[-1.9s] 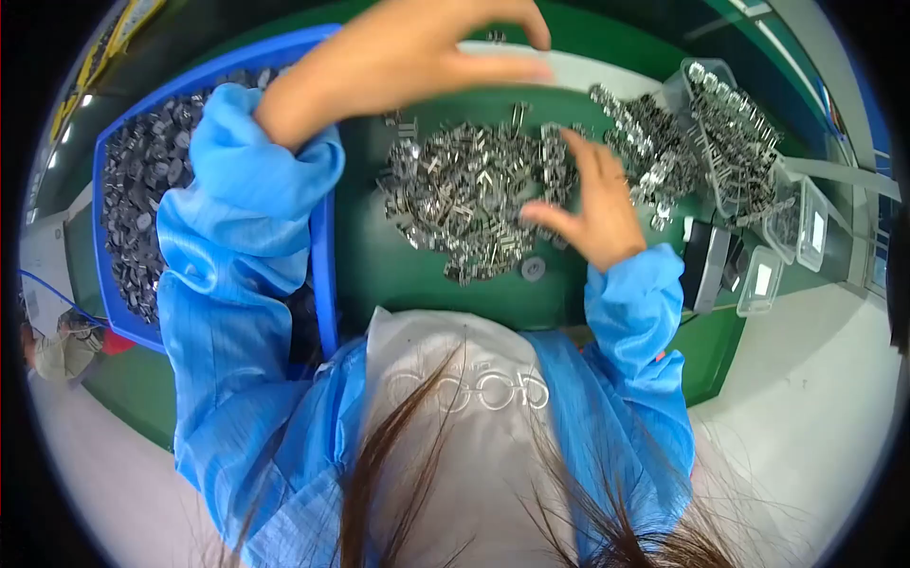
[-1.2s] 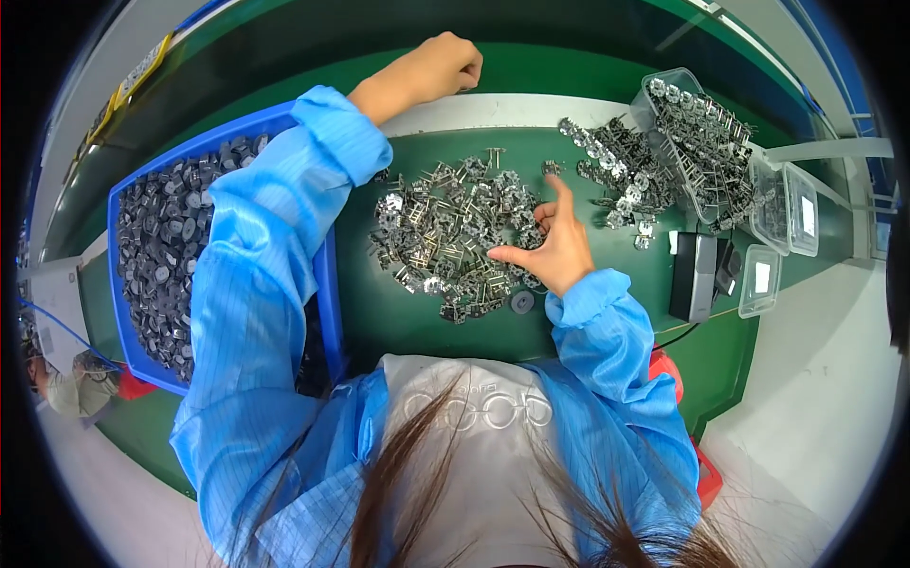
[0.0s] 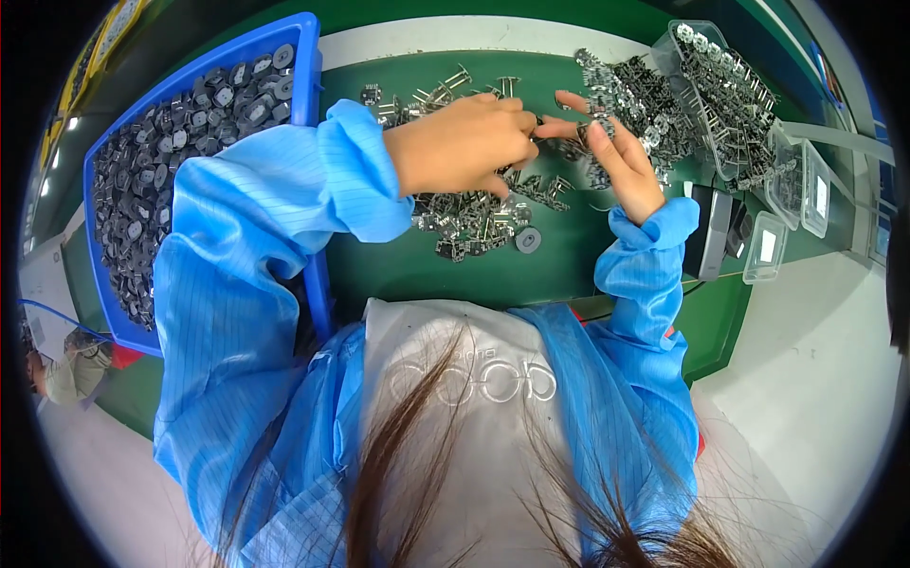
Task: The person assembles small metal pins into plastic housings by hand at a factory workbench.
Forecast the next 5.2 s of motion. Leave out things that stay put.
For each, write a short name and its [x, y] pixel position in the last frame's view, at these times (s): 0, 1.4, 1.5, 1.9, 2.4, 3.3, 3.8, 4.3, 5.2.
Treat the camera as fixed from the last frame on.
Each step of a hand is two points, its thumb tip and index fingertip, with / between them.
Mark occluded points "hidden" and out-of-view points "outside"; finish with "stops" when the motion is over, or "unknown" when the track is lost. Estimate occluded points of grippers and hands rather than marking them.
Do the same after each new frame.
bunch of metal pin inserts: [600, 139] [698, 110] [700, 109] hidden hidden hidden hidden hidden hidden
round gray plastic housing: [528, 240] [528, 240] [528, 240] [531, 242] [536, 240] [363, 58] [357, 39] [348, 62] [343, 48]
metal pin insert: hidden hidden hidden hidden hidden [461, 62] [398, 33] [360, 61] [354, 62]
left hand: [505, 188]/[512, 162] [449, 237]/[474, 230] [457, 229]/[480, 222] [305, 96]/[311, 58] [356, 147]/[366, 100] [376, 83]/[381, 48] [365, 65]/[362, 25] [351, 83]/[350, 46] [324, 71]/[331, 40]
right hand: [590, 125]/[559, 100] [664, 110]/[706, 105] [671, 101]/[712, 99] [528, 251]/[542, 225] [528, 260]/[540, 226] [452, 66]/[442, 56] [387, 17]/[375, 1] [357, 41]/[355, 26] [349, 54]/[334, 29]

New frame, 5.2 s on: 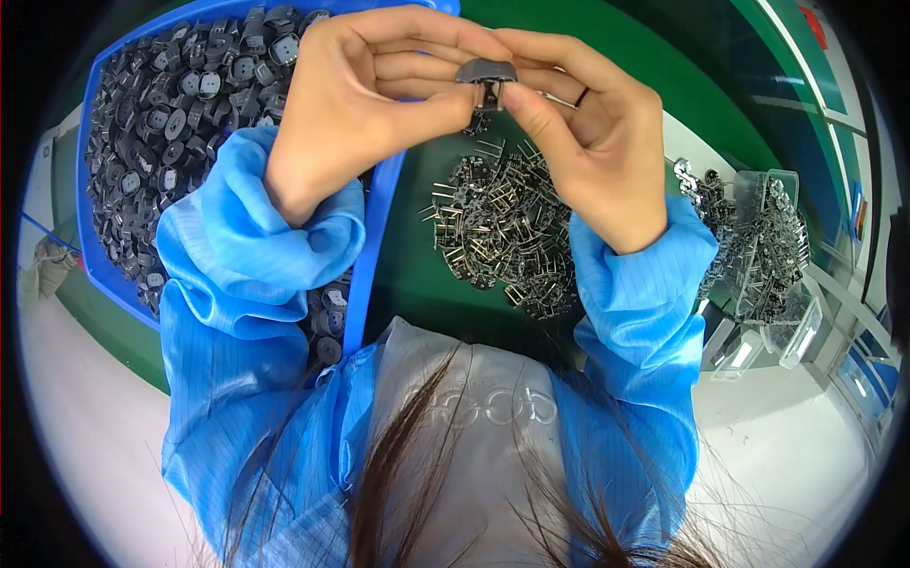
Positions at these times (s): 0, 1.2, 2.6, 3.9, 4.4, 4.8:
round gray plastic housing: [486, 71] [543, 16] hidden hidden hidden hidden
metal pin insert: [488, 92] [544, 12] hidden hidden hidden hidden
round gray plastic housing: hidden [322, 55] [477, 109] [466, 70] [582, 37] [553, 30]
metal pin insert: [478, 124] [468, 129] [493, 118] [478, 88] [585, 33] [554, 25]
round gray plastic housing: hidden hidden hidden hidden [343, 97] [309, 56]
left hand: [455, 95]/[476, 52] [316, 71]/[325, 36] [459, 138]/[473, 81] [452, 121]/[463, 40] [337, 116]/[373, 83] [325, 67]/[324, 47]
right hand: [498, 92]/[488, 41] [469, 125]/[486, 112] [511, 109]/[515, 80] [461, 83]/[454, 37] [595, 36]/[595, 21] [487, 146]/[490, 121]

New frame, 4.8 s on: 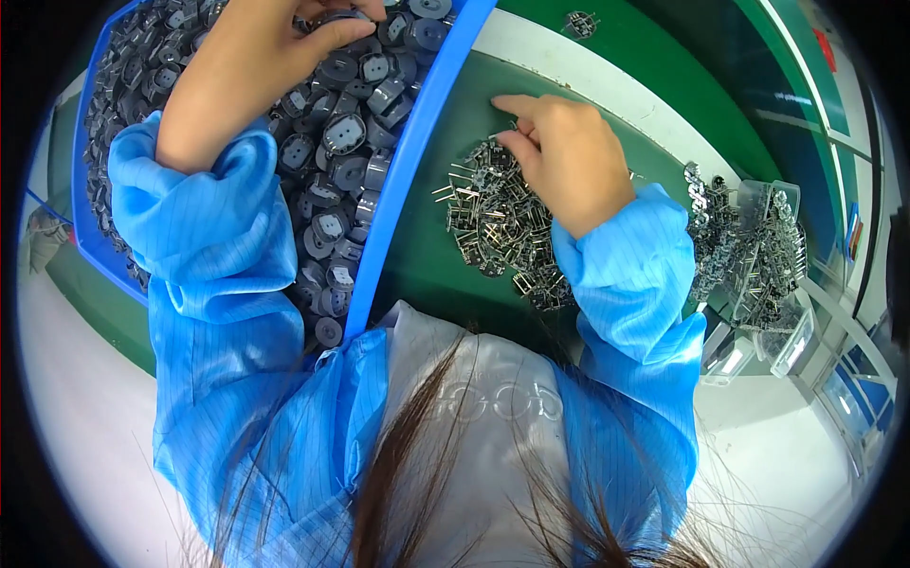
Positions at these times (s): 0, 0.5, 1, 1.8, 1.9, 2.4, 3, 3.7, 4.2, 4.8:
round gray plastic housing: [338, 21] [489, 61] [521, 92] [518, 79] [518, 77] [564, 11] [560, 16] hidden hidden hidden
metal pin insert: hidden [570, 99] [538, 96] [520, 85] [519, 91] [538, 55] [561, 14] hidden hidden hidden
round gray plastic housing: hidden hidden hidden hidden hidden hidden [423, 33] [499, 92] [477, 90] [514, 99]
metal pin insert: hidden hidden hidden hidden hidden hidden hidden [544, 125] [523, 134] [529, 103]
left hand: [350, 37]/[350, 17] [499, 97]/[531, 38] [503, 122]/[524, 56] [480, 109]/[498, 65] [476, 96]/[498, 51] [382, 47]/outside [415, 62]/[414, 11] [492, 121]/[519, 61] [495, 149]/[498, 92] [499, 118]/[519, 67]
right hand: [505, 133]/[509, 108] [571, 104]/[543, 65] [561, 84]/[565, 60] [523, 95]/[526, 55] [524, 112]/[528, 43] [567, 3]/outside [487, 153]/[466, 138] [570, 128]/[559, 102] [531, 126]/[535, 85] [545, 92]/[555, 67]

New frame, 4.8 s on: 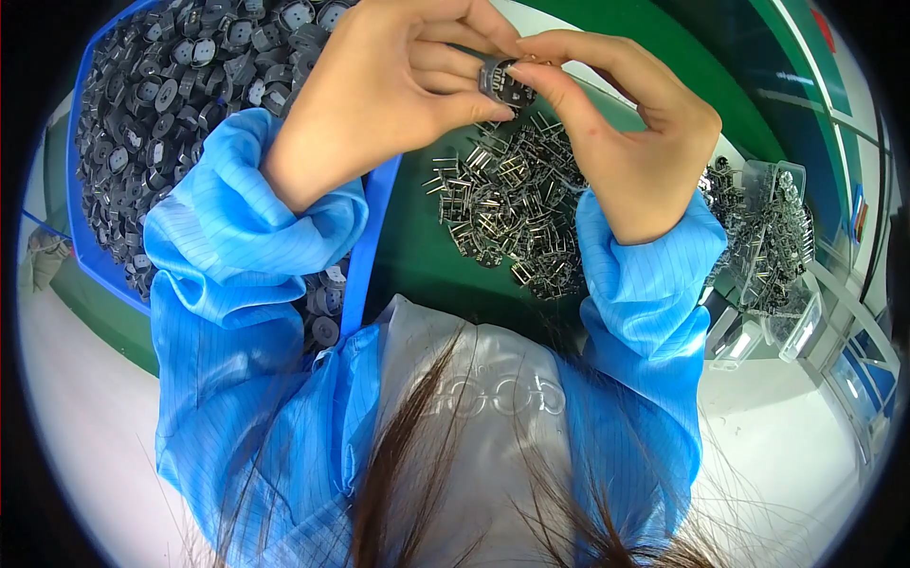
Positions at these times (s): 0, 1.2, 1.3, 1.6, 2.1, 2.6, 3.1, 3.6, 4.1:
round gray plastic housing: [498, 81] [483, 32] [484, 33] outside outside outside hidden hidden hidden
metal pin insert: [516, 85] [490, 49] [496, 44] [537, 17] outside hidden hidden hidden hidden
round gray plastic housing: hidden hidden hidden hidden hidden [406, 8] [478, 87] [488, 70] [487, 84]
metal pin insert: hidden [507, 106] [507, 106] [507, 106] [509, 107] [506, 86] [495, 138] [528, 87] [512, 93]
left hand: [486, 103]/[504, 48] [476, 80]/[466, 13] [492, 60]/outside [348, 40]/[371, 5] [354, 37]/[365, 9] [424, 47]/[418, 12] [487, 106]/[485, 59] [494, 111]/[503, 37] [489, 120]/[486, 69]
right hand: [533, 72]/[542, 46] [500, 46]/[490, 7] [509, 39]/outside outside [513, 110]/[519, 109] [513, 77]/[524, 61] [495, 115]/[499, 89] [527, 78]/[540, 52] [518, 79]/[527, 60]

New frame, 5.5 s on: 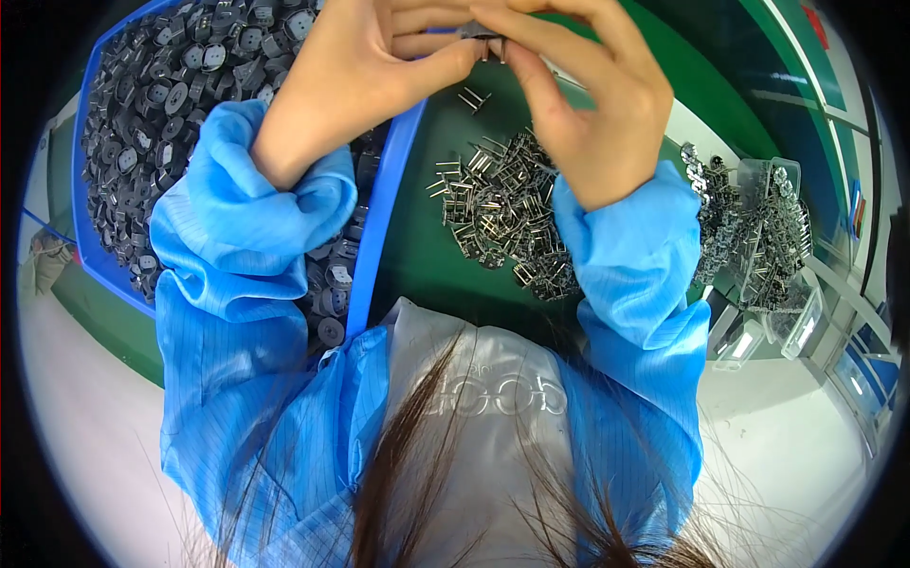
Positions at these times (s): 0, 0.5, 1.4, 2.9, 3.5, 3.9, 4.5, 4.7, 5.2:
round gray plastic housing: hidden [341, 55] [502, 46] [501, 63] [507, 46] [601, 20] [580, 6] [580, 6] hidden
metal pin insert: [473, 99] [473, 99] [482, 118] [498, 50] [494, 40] [530, 23] [582, 3] hidden hidden
round gray plastic housing: hidden hidden hidden hidden hidden hidden [427, 44] [484, 73] [500, 78]
metal pin insert: hidden hidden hidden hidden hidden hidden [568, 108] [553, 97] [524, 89]
left hand: [503, 42]/outside [330, 87]/[352, 47] [478, 51]/[524, 18] [465, 63]/[478, 42] [467, 50]/outside [348, 54]/[344, 17] [465, 77]/[468, 40] [495, 111]/[510, 60] [481, 105]/[498, 45]
right hand: [527, 36]/outside [553, 19]/[559, 1] [500, 102]/[498, 72] [511, 60]/[515, 28] [531, 32]/[526, 2] [596, 3]/outside [579, 122]/[557, 96] [549, 125]/[528, 99] [540, 73]/[546, 53]

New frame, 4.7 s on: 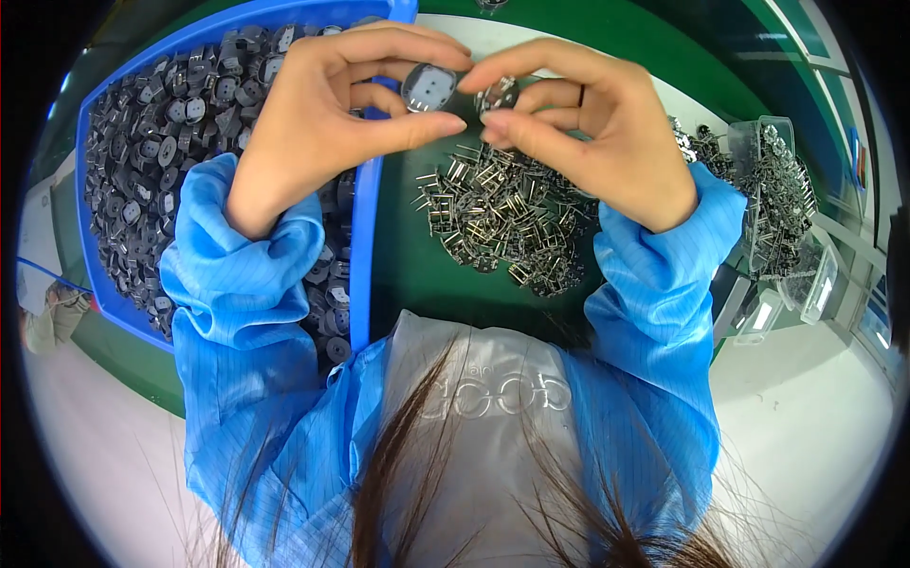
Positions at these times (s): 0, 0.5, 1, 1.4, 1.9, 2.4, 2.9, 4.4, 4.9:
round gray plastic housing: [429, 89] [449, 90] [444, 87] [441, 71] [562, 8] [535, 12] [535, 12] hidden hidden
metal pin insert: [496, 98] [468, 96] [458, 93] [454, 90] [562, 3] [536, 7] [536, 7] hidden hidden
round gray plastic housing: hidden hidden hidden hidden hidden hidden [346, 91] [457, 93] [454, 92]
metal pin insert: hidden hidden hidden hidden hidden hidden [474, 124] [474, 99] [465, 94]
left hand: [447, 123]/[453, 71] [437, 119]/[442, 59] [441, 116]/[444, 74] [416, 95]/[414, 59] [302, 87]/[308, 59] [300, 91]/[303, 67] [405, 111]/[365, 98] [461, 130]/[454, 71] [448, 122]/[447, 77]
right hand: [501, 126]/[474, 105] [482, 77]/[481, 57] [471, 81]/[479, 70] [455, 83]/[438, 45] [572, 1]/outside [516, 140]/[513, 114] [471, 118]/[464, 99] [484, 83]/[492, 64] [489, 97]/[489, 75]

